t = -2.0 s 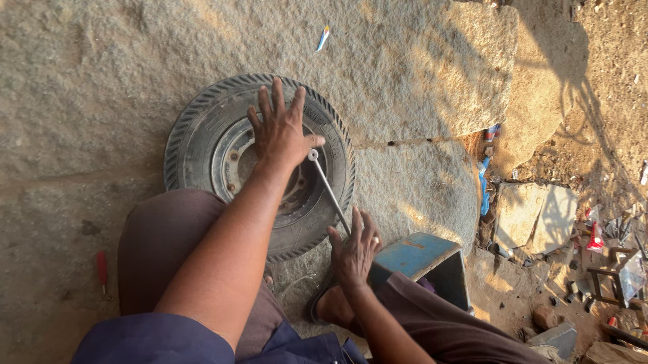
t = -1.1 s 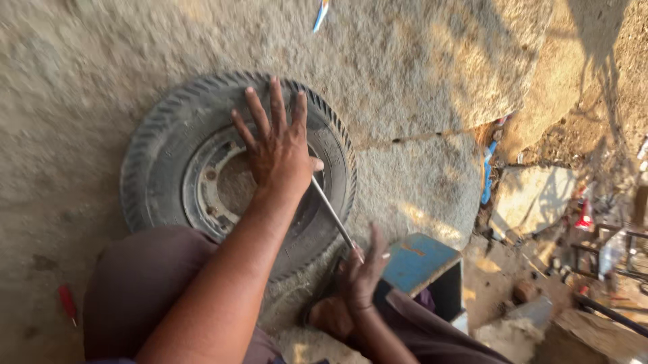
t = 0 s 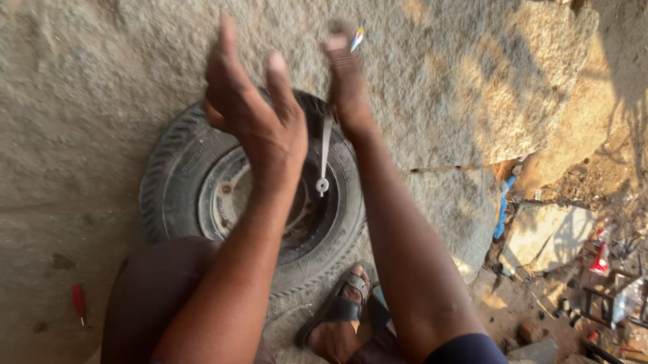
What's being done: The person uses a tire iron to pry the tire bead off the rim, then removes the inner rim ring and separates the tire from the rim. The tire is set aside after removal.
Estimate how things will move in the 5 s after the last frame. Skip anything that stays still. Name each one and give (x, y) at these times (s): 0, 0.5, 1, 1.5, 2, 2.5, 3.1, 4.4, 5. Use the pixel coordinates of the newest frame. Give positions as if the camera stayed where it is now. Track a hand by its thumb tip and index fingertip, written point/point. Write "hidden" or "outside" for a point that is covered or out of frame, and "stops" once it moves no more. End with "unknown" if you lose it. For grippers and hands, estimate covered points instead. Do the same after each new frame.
long-handled metal socket wrench: (326, 144) (225, 186) (256, 152) (261, 170) (354, 187) (386, 146) (220, 132) (232, 151) (325, 181)
left hand: (279, 67)/(229, 35) (346, 91)/(321, 94) outside (134, 107)/(89, 63) (234, 147)/(174, 102) (215, 174)/(137, 176) (202, 185)/(121, 181) (250, 223)/(205, 188) (328, 211)/(305, 200)
right hand: (334, 54)/(342, 27) (279, 240)/(291, 208) (158, 252)/(139, 225) (156, 190)/(148, 162) (358, 226)/(371, 218) (339, 141)/(364, 145) (297, 175)/(278, 152) (310, 157)/(288, 134) (337, 188)/(349, 152)

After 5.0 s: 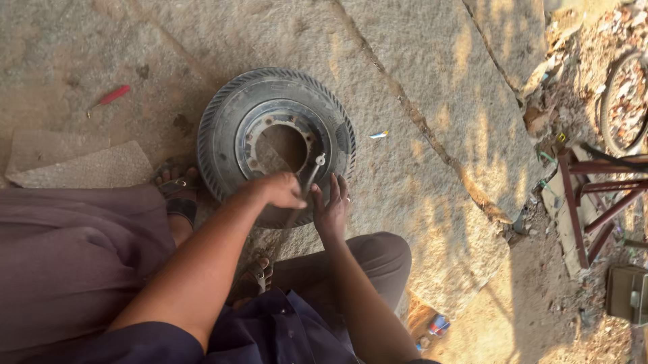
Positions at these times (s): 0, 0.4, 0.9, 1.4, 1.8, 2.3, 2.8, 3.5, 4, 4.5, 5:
long-handled metal socket wrench: (308, 186) (315, 195) (344, 167) (340, 184) (343, 172) (290, 114) (266, 182) (286, 201) (297, 209) hidden hidden
left hand: (297, 206)/(286, 195) (293, 218)/(287, 177) (277, 228)/(287, 175) (256, 230)/(276, 185) (269, 179)/(261, 162) (265, 161)/(288, 144) (268, 190)/(268, 183) (265, 187)/(263, 176) (263, 188)/(264, 181) (272, 192)/(279, 166) (279, 189)/(285, 178)
right hand: (315, 186)/(333, 172) (311, 201)/(321, 176) (360, 184)/(362, 152) (310, 170)/(333, 164) (294, 159)/(324, 155) (289, 162)/(289, 153) (275, 179)/(299, 159) (287, 165)/(299, 157) (295, 163)/(300, 160) (302, 185)/(342, 174) (300, 191)/(331, 176)

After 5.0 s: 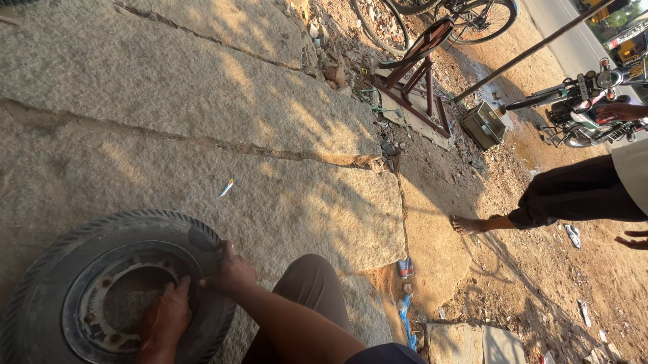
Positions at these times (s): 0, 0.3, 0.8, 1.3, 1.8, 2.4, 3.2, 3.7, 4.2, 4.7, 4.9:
left hand: (185, 299)/(187, 282) (176, 303)/(179, 288) (166, 300)/(163, 289) (168, 319)/(158, 301) (146, 347)/(131, 339) (108, 305)/(90, 287) (165, 276)/(159, 258) (143, 285)/(142, 257) (150, 287)/(145, 265) (161, 284)/(162, 274) (163, 279)/(161, 277)
right hand: (201, 287)/(223, 247) (196, 295)/(231, 240) (185, 294)/(221, 245) (189, 295)/(215, 260) (187, 290)/(212, 256) (177, 286)/(206, 246) (187, 275)/(218, 236) (187, 273)/(219, 236) (184, 274)/(215, 247) (188, 270)/(217, 249) (189, 270)/(218, 247)

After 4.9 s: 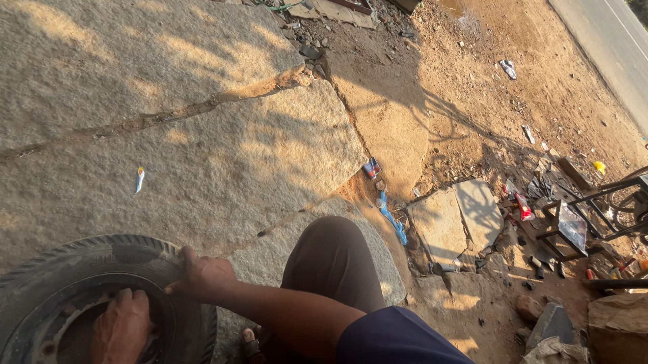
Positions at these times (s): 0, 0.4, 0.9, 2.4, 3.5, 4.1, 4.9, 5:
long-handled metal socket wrench: (249, 300) (249, 300) (249, 300) (249, 300) (249, 300) (249, 300) (249, 300) (229, 301)
left hand: (142, 309)/(140, 307) (147, 311)/(144, 307) (147, 311)/(144, 305) (147, 293)/(139, 288) (87, 254)/(68, 256) outside outside (3, 314)/outside
right hand: (165, 295)/(186, 255) (168, 296)/(188, 256) (170, 295)/(192, 256) (180, 285)/(199, 238) (177, 287)/(198, 243) (179, 284)/(202, 240) (180, 275)/(194, 238) (163, 281)/(175, 253)

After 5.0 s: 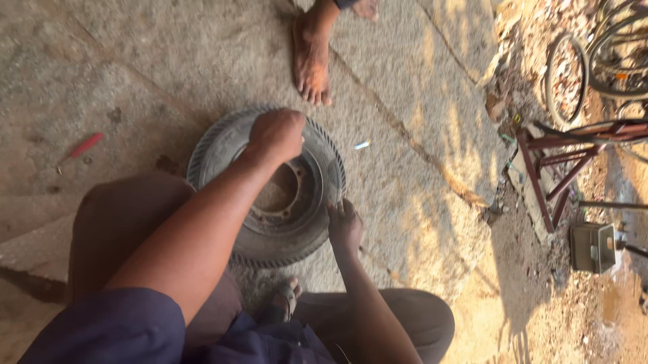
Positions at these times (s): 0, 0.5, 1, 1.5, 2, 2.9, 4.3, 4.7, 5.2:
long-handled metal socket wrench: (330, 260) (303, 181) (300, 167) (328, 194) (341, 207) hidden (272, 169) (308, 199) (310, 189)
left hand: (295, 135)/(295, 125) (291, 121)/(289, 113) (287, 127)/(283, 118) (287, 137)/(274, 121) (296, 147)/(273, 110) (285, 145)/(268, 113) (268, 176)/(253, 174) (302, 211)/(303, 193) (295, 169)/(297, 141)
right hand: (329, 204)/(344, 198) (296, 181)/(300, 167) (296, 173)/(303, 165) (346, 205)/(373, 207) (390, 231)/(382, 231) (229, 70)/(229, 49) (318, 231)/(323, 219) (315, 235)/(328, 218) (324, 228)/(329, 217)

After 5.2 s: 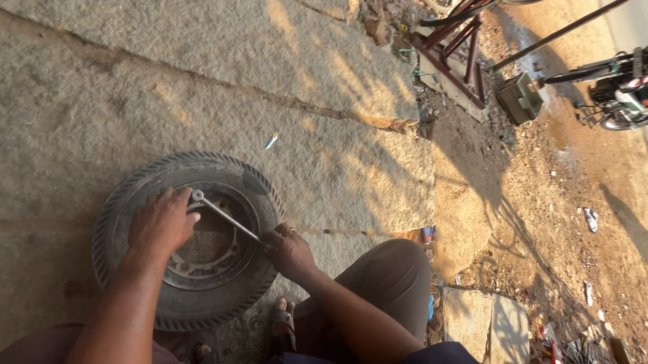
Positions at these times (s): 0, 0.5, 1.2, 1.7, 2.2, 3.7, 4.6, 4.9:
long-handled metal socket wrench: (233, 221) (244, 205) (127, 222) (263, 207) (118, 178) (275, 214) (267, 237) (265, 231)
left hand: (196, 217)/(184, 189) (200, 197)/(192, 195) (205, 205)/(191, 193) (222, 211)/(213, 201) (209, 194)/(194, 188) (249, 191)/(246, 196) (218, 211)/(205, 212) (220, 224)/(210, 241)
right hand: (266, 249)/(263, 237) (272, 229)/(288, 199) (274, 233)/(285, 204) (278, 233)/(295, 203) (281, 236)/(293, 209) (270, 238)/(268, 233) (272, 255)/(291, 245) (268, 244)/(281, 247)

